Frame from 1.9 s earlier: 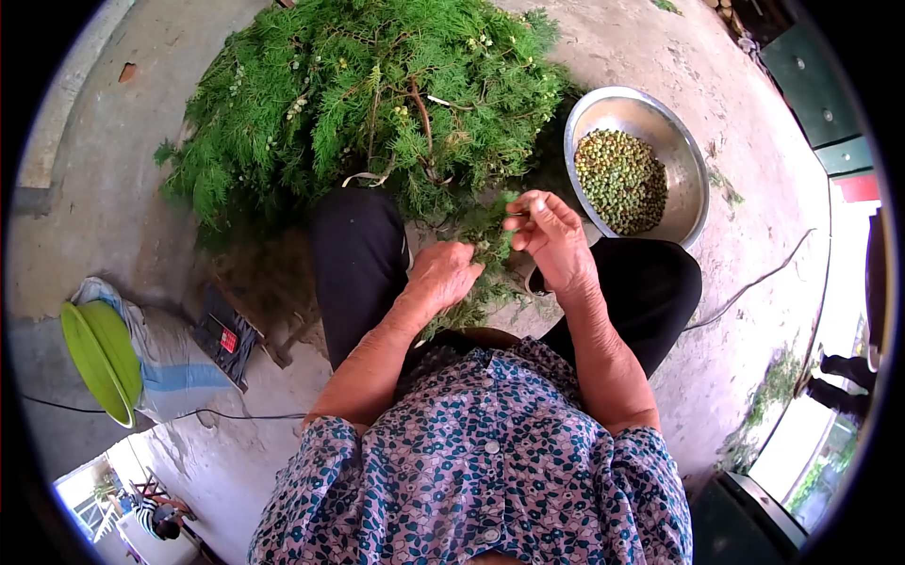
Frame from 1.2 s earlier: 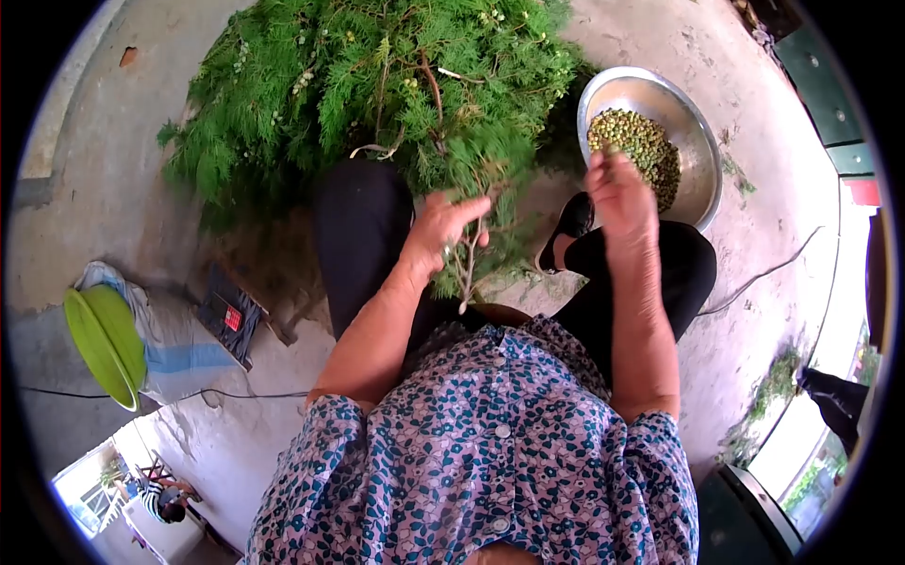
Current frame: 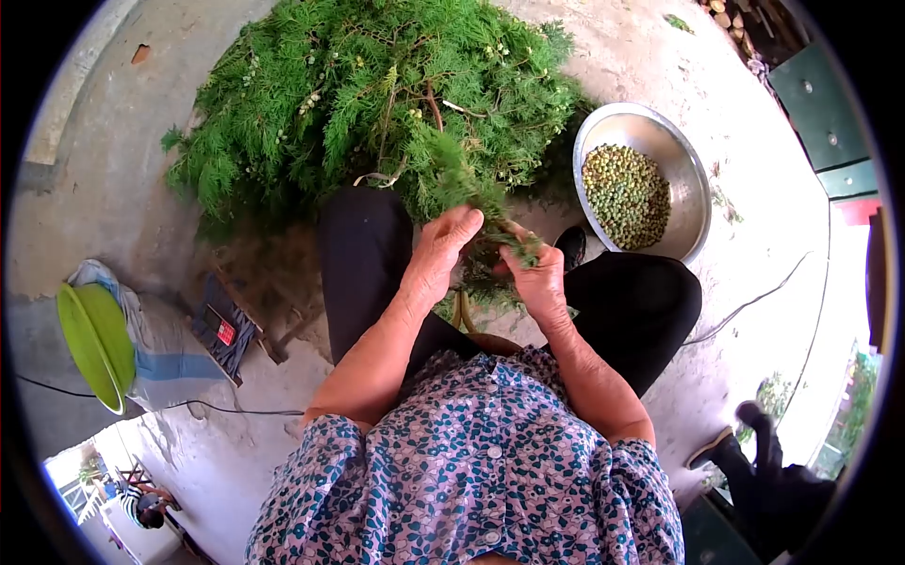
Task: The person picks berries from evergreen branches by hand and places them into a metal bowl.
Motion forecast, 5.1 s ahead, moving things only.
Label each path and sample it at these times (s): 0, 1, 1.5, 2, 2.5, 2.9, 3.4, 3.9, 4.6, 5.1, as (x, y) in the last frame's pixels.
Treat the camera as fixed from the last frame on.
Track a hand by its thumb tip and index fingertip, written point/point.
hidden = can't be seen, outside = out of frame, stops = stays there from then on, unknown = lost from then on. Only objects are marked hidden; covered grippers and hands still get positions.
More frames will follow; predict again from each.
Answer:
evergreen sprig with berries: (474, 219) (448, 212) (453, 217) (454, 225) (456, 218) (456, 222) (463, 227) stops
left hand: (477, 213)/(480, 220) (464, 217)/(430, 210) (468, 221)/(457, 220) (469, 227)/(472, 218) (477, 227)/(472, 226) (476, 231)/(467, 219) (483, 237)/(487, 223) (467, 231)/(475, 217) (474, 238)/(467, 223) (478, 239)/(474, 221)
right hand: (506, 251)/(503, 228) (527, 246)/(529, 231) (485, 227)/(491, 214) (496, 222)/(492, 220) (491, 219)/(482, 212) (490, 216)/(494, 219) (513, 215)/(504, 236) (537, 210)/(526, 212) (488, 234)/(492, 224) (488, 237)/(491, 234)

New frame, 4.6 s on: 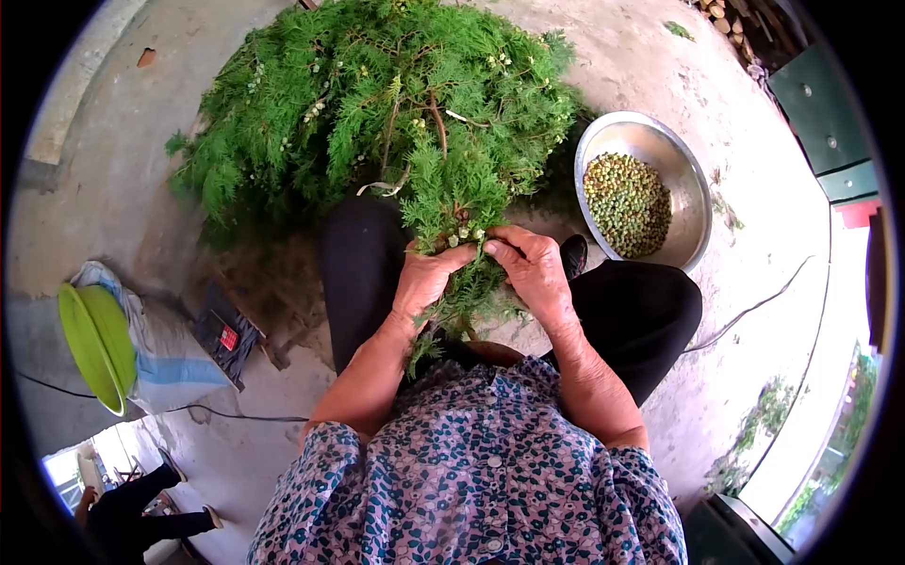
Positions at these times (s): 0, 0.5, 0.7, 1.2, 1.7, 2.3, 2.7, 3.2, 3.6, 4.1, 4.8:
evergreen sprig with berries: (458, 237) (463, 241) (466, 241) (467, 238) (475, 240) (479, 241) (474, 241) (482, 242) (485, 248) (478, 244) (475, 243)
left hand: (475, 251)/(468, 236) (479, 252)/(475, 234) (481, 256)/(479, 241) (485, 254)/(479, 241) (486, 252)/(481, 241) (491, 258)/(487, 246) (485, 255)/(476, 242) (492, 259)/(488, 247) (497, 271)/(490, 257) (490, 264)/(486, 263) (478, 265)/(476, 250)
right hand: (489, 247)/(493, 237) (489, 249)/(492, 247) (504, 239)/(501, 248) (496, 239)/(499, 228) (547, 226)/(536, 234) (501, 244)/(503, 252) (541, 235)/(529, 232) (534, 220)/(524, 237) (503, 235)/(504, 246) (532, 233)/(526, 245) (484, 254)/(489, 246)

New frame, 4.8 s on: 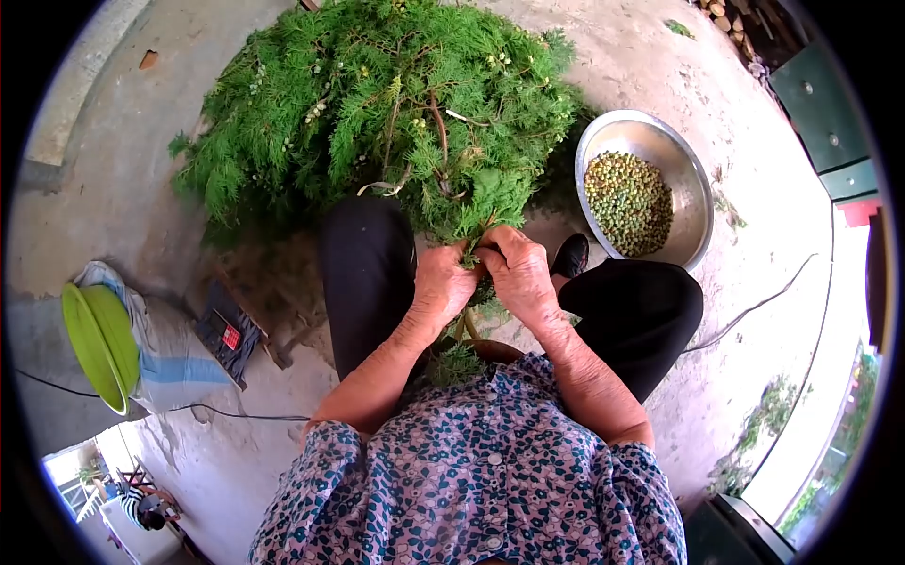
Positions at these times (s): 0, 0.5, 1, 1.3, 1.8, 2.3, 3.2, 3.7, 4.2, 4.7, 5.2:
evergreen sprig with berries: (475, 240) (435, 217) (440, 207) (452, 206) (738, 188) hidden hidden hidden hidden hidden hidden
evergreen branch with long forked stem: hidden hidden hidden hidden hidden hidden (292, 95) (292, 95) (282, 102) (289, 39) (312, 64)
left hand: (478, 263)/(476, 248) (438, 193)/(439, 202) (415, 192)/(431, 191) (426, 194)/(445, 195) (475, 211)/(496, 213) (359, 202)/(373, 197) (364, 72)/(373, 76) (288, 109)/(300, 106) (271, 119)/(280, 115) (273, 112)/(281, 109) (275, 118)/(277, 118)
right hand: (484, 251)/(489, 244) (619, 186)/(615, 177) (710, 194)/(710, 174) (508, 280)/(507, 281) (744, 269)/(739, 276) (749, 244)/(748, 234) (368, 144)/(362, 147) (279, 104)/(282, 91) (277, 99)/(277, 89) (274, 18)/(277, 23) outside

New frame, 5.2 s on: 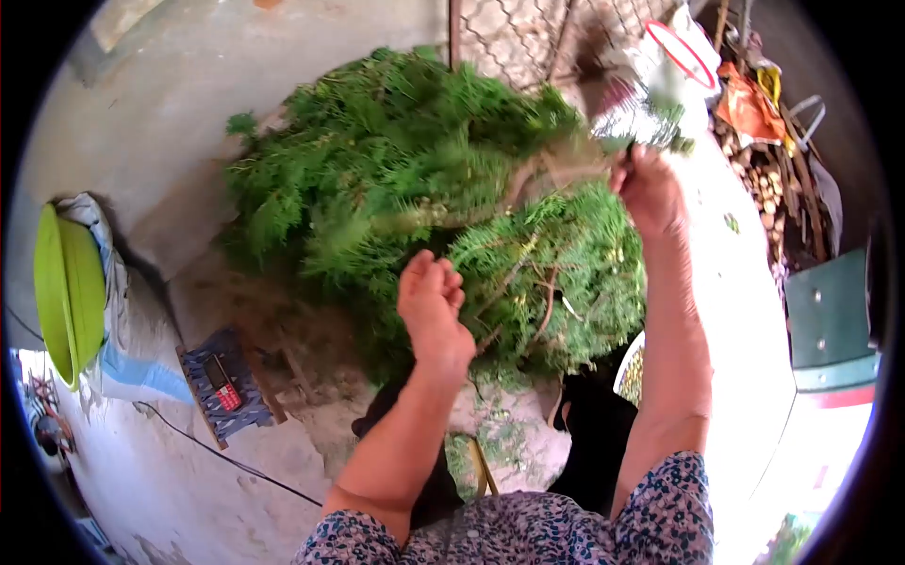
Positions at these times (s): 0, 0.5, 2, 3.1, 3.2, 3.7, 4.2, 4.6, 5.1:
evergreen branch with long forked stem: (488, 191) (576, 281) (576, 299) (573, 305) stops
left hand: (438, 264)/(434, 256) (531, 277)/(526, 267) (626, 294)/(623, 292) (628, 309)/(620, 297) (632, 310)/(624, 299) (626, 302)/(619, 300) (626, 311)/(620, 301) (626, 307)/(615, 294) (632, 312)/(622, 296)
right hand: (642, 145)/(628, 156) (631, 304)/(625, 297) (631, 303)/(630, 295) (661, 294)/(648, 292) (650, 300)/(639, 296) stops

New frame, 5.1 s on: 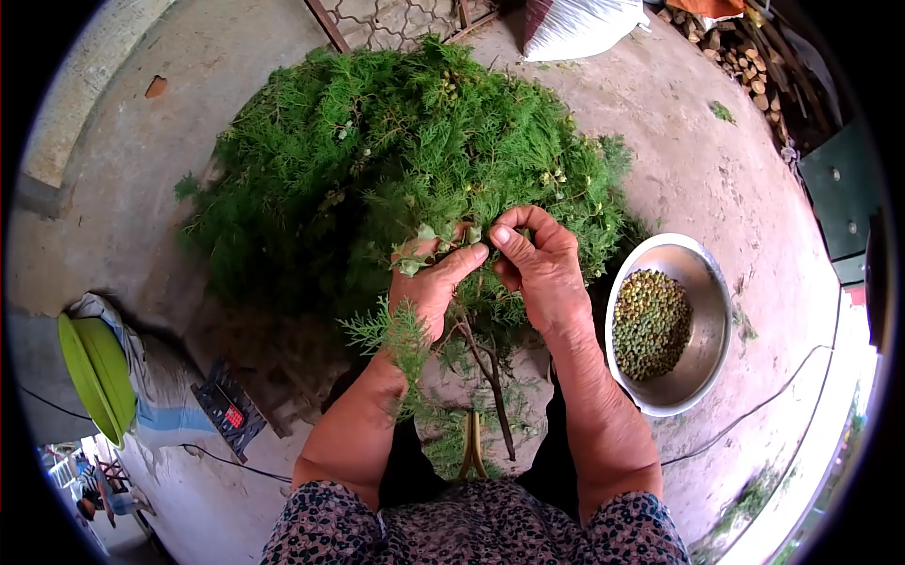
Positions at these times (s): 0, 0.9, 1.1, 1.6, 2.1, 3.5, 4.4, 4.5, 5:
left hand: (479, 249)/(469, 232) (486, 264)/(483, 251) (493, 255)/(487, 245) (498, 268)/(495, 257) (489, 252)/(485, 241) (498, 252)/(493, 246) (507, 256)/(503, 251) (506, 253)/(502, 250) (502, 253)/(495, 259)
right hand: (498, 226)/(497, 226) (489, 241)/(492, 235) (536, 213)/(524, 223) (499, 245)/(498, 224) (583, 190)/(571, 199) (524, 228)/(513, 234) (515, 243)/(516, 239) (515, 243)/(515, 241) (546, 230)/(540, 222)

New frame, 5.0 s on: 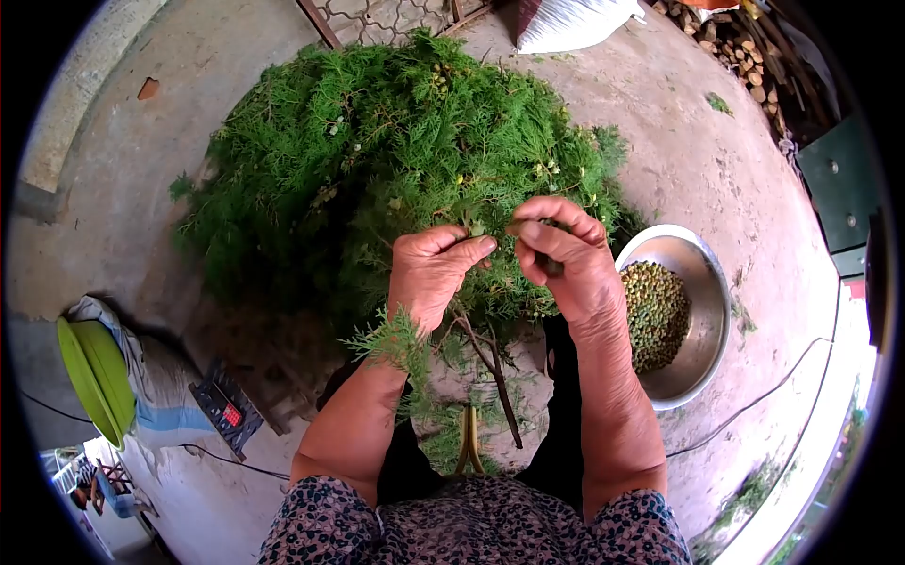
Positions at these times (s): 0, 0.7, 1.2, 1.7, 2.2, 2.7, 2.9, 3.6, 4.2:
evergreen branch with long forked stem: (436, 266) (466, 278) (464, 275) (445, 275) (437, 275) (455, 263) (463, 244) (487, 236) (482, 233)
left hand: (490, 243)/(483, 249) (513, 266)/(507, 271) (459, 228)/(463, 227) (429, 224)/(439, 222) (413, 220)/(434, 216) (413, 220)/(409, 194) (407, 228)/(407, 220) (478, 244)/(459, 220) (474, 251)/(471, 216)
right hand: (532, 219)/(526, 211) (526, 242)/(521, 237) (703, 276)/(700, 269) (724, 290)/(733, 281) (576, 279)/(573, 263) (479, 274)/(473, 271) (505, 256)/(498, 257) (534, 248)/(507, 261) (525, 248)/(502, 262)

